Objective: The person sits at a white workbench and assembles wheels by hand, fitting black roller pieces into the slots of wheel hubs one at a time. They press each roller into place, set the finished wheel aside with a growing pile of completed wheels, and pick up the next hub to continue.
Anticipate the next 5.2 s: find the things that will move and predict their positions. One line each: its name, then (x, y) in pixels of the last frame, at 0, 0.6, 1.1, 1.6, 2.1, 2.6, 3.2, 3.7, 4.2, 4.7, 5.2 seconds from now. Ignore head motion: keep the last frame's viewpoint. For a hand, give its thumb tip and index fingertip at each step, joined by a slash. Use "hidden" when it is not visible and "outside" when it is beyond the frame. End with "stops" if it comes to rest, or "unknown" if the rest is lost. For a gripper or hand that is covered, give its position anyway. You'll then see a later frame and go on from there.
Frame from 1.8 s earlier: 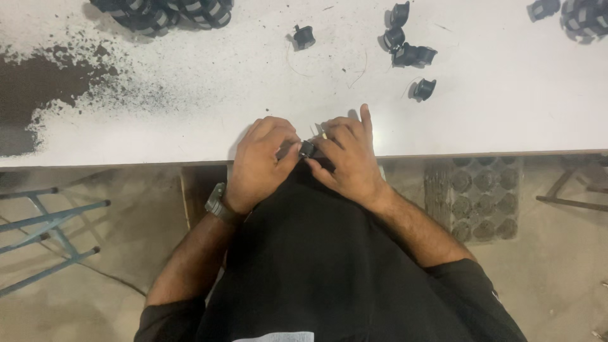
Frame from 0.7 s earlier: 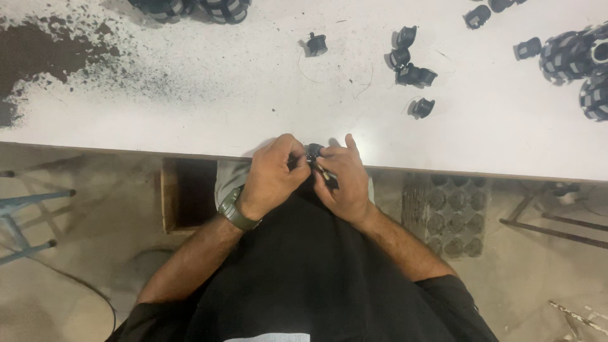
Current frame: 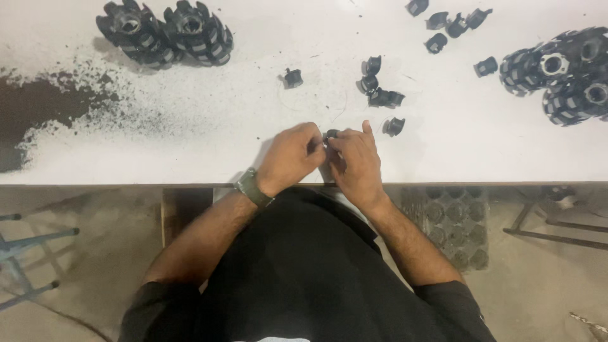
small black roller piece: (331, 138) (362, 99) stops
black roller piece with pin: (293, 78) (305, 159) (307, 164) (309, 162) (307, 161) (306, 159) (306, 159) (303, 159) (303, 157) (303, 160) (304, 164)
small blade tool with pale grip: (332, 161) (323, 146) (317, 147) (316, 147) (330, 148) (319, 182) (317, 182) (318, 171) (318, 159) (319, 148) (316, 149)
left hand: (321, 146)/(315, 141) (308, 164)/(299, 149) (273, 181)/(280, 147) (297, 174)/(304, 164) (292, 187)/(288, 169) (295, 170)/(294, 163) (298, 168)/(297, 164) (293, 168)/(295, 165) (291, 170)/(287, 152) (289, 166)/(288, 160) (292, 165)/(292, 159)
right hand: (333, 152)/(334, 141) (310, 184)/(316, 154) (305, 179)/(308, 152) (307, 178)/(309, 155) (317, 171)/(318, 153) (312, 178)/(315, 169) (310, 180)/(310, 172) (310, 178)/(309, 174) (321, 166)/(315, 157) (306, 173)/(311, 154) (305, 177)/(308, 157)

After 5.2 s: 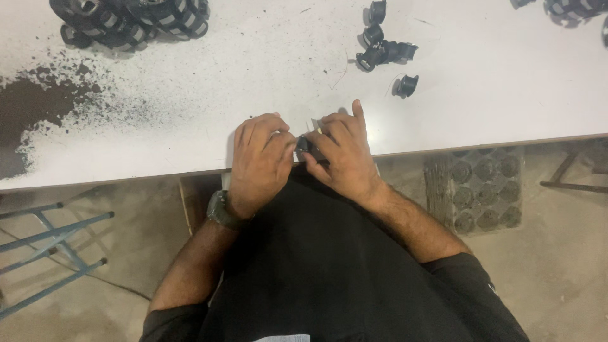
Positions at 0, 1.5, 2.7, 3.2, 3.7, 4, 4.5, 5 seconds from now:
small blade tool with pale grip: (316, 126) (319, 168) (360, 66) (293, 121) (335, 101) (356, 104) (339, 131) (331, 134)
black slotted wheel hub with metal center: outside outside outside outside (236, 83) (206, 85) (304, 135) (301, 134)
left hand: (290, 147)/(290, 141) (297, 154)/(290, 152) (285, 191)/(293, 152) outside (249, 112)/(210, 52) (220, 112)/(181, 31) (314, 152)/(295, 117) (292, 143)/(291, 130)
right hand: (307, 158)/(308, 136) (311, 162)/(310, 155) (359, 70)/(363, 46) (292, 129)/(292, 124) (336, 110)/(336, 108) (351, 114)/(358, 108) (336, 135)/(347, 125) (323, 133)/(329, 125)

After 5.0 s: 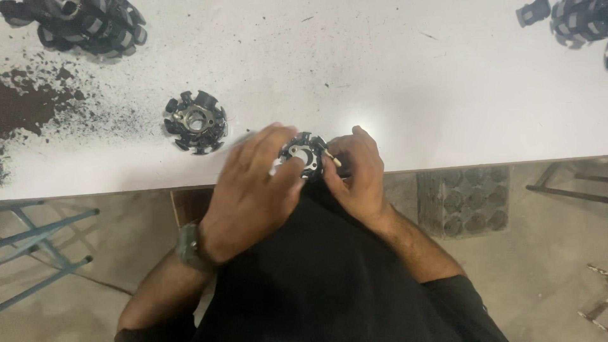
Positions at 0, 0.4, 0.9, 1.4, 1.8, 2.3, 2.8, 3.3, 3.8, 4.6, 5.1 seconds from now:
small blade tool with pale grip: (335, 161) (332, 170) (329, 168) (330, 169) (331, 170) (333, 162) (333, 159) (330, 177) (331, 178) (333, 179) (335, 172)
left hand: (296, 173)/(296, 162) (306, 159)/(303, 149) (309, 159)/(304, 154) (305, 155)/(300, 154) (300, 155)/(289, 145) (295, 157)/(293, 147) (292, 160)/(293, 150) (297, 154)/(296, 146) (297, 155)/(297, 149) (296, 162)/(297, 151) (301, 174)/(299, 164)
right hand: (326, 158)/(334, 151) (325, 167)/(330, 160) (322, 165)/(325, 156) (321, 166)/(323, 158) (323, 166)/(326, 158) (325, 158)/(330, 152) (324, 158)/(328, 151) (318, 170)/(321, 164) (317, 167)/(321, 162) (319, 168)/(323, 164) (323, 164)/(327, 158)

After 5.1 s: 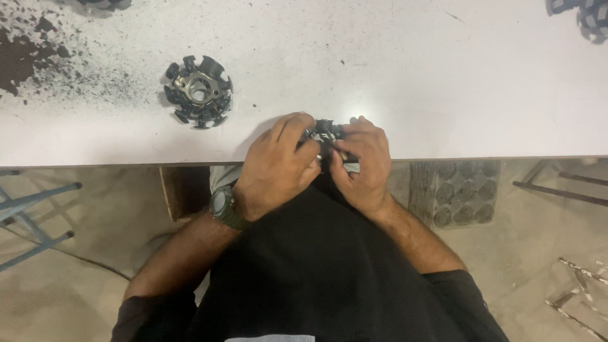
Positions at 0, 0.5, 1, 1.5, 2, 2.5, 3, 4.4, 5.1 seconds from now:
small blade tool with pale grip: (347, 158) (342, 169) (344, 169) (341, 169) (336, 167) (338, 168) (376, 117) (338, 156) (334, 147)
black slotted wheel hub with metal center: (324, 142) (322, 144) (323, 146) (321, 149) (320, 146) (321, 142) (360, 108) (393, 74) (393, 74)
black slotted wheel hub with metal center: (199, 90) (199, 90) (199, 90) (199, 90) (199, 90) (199, 90) (203, 87) (312, 135) (314, 132)
left hand: (312, 158)/(312, 147) (311, 144)/(307, 137) (312, 142)/(312, 134) (312, 143)/(312, 135) (306, 146)/(310, 136) (305, 155)/(304, 145) (243, 107)/(160, 44) (309, 139)/(305, 124) (312, 133)/(305, 131)
right hand: (334, 149)/(340, 143) (327, 161)/(336, 157) (330, 154)/(339, 150) (327, 159)/(337, 155) (323, 159)/(331, 152) (325, 156)/(330, 149) (364, 110)/(370, 107) (325, 150)/(330, 139) (328, 144)/(331, 134)

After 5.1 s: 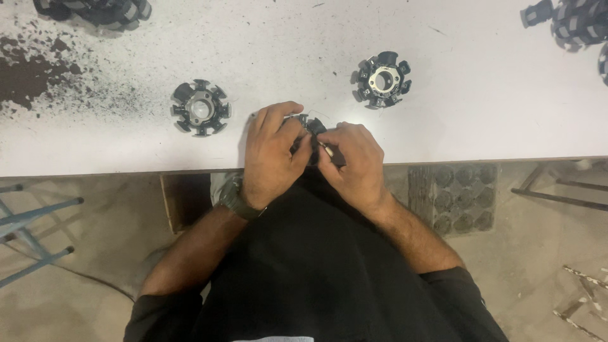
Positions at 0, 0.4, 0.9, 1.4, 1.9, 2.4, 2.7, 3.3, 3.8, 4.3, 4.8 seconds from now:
small blade tool with pale grip: (328, 150) (328, 150) (332, 151) (334, 145) (332, 147) (326, 159) (327, 161) (319, 157) (323, 160) (354, 145) (397, 103)
black slotted wheel hub with metal center: (309, 137) (309, 134) (301, 141) (305, 143) (307, 146) (307, 148) (306, 146) (306, 140) (308, 142) (337, 137) (388, 87)
black slotted wheel hub with metal center: (200, 107) (200, 107) (200, 107) (200, 107) (200, 107) (200, 107) (200, 107) (200, 107) (200, 107) (201, 105) (284, 139)
left hand: (307, 138)/(301, 136) (304, 139)/(298, 135) (295, 136)/(285, 128) (300, 136)/(299, 122) (298, 148)/(298, 136) (295, 141)/(295, 134) (291, 149)/(293, 136) (293, 149)/(291, 139) (293, 147)/(290, 140) (231, 116)/(179, 90) (288, 169)/(285, 97)
right hand: (322, 148)/(325, 137) (321, 147)/(324, 139) (322, 145)/(325, 137) (323, 141)/(329, 136) (322, 144)/(326, 136) (315, 154)/(319, 145) (316, 156)/(320, 149) (312, 152)/(310, 145) (312, 152)/(312, 148) (342, 134)/(348, 133) (386, 98)/(397, 93)

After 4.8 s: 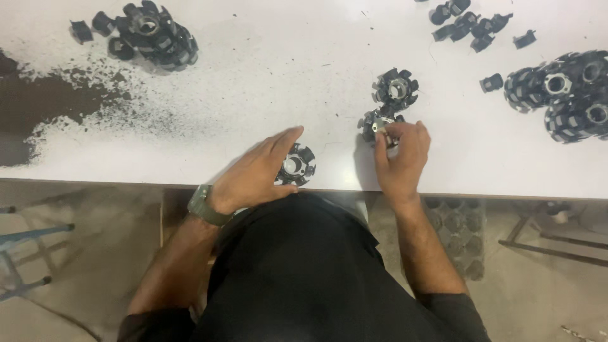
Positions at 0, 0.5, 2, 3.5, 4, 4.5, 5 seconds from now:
small blade tool with pale grip: (389, 140) (325, 173) (316, 172) (323, 171) (325, 175) (318, 185) (316, 186)
left hand: (296, 189)/(298, 128) (277, 178)/(275, 173) (300, 164)/(297, 158) (291, 162)/(294, 150) (293, 163)/(295, 154) (287, 172)/(288, 166) (289, 177)/(285, 174)
right hand: (380, 136)/(388, 132) (317, 170)/(318, 163) (311, 172)/(312, 163) (314, 170)/(317, 160) (315, 172)/(317, 162) (310, 182)/(310, 171) (305, 181)/(306, 173)

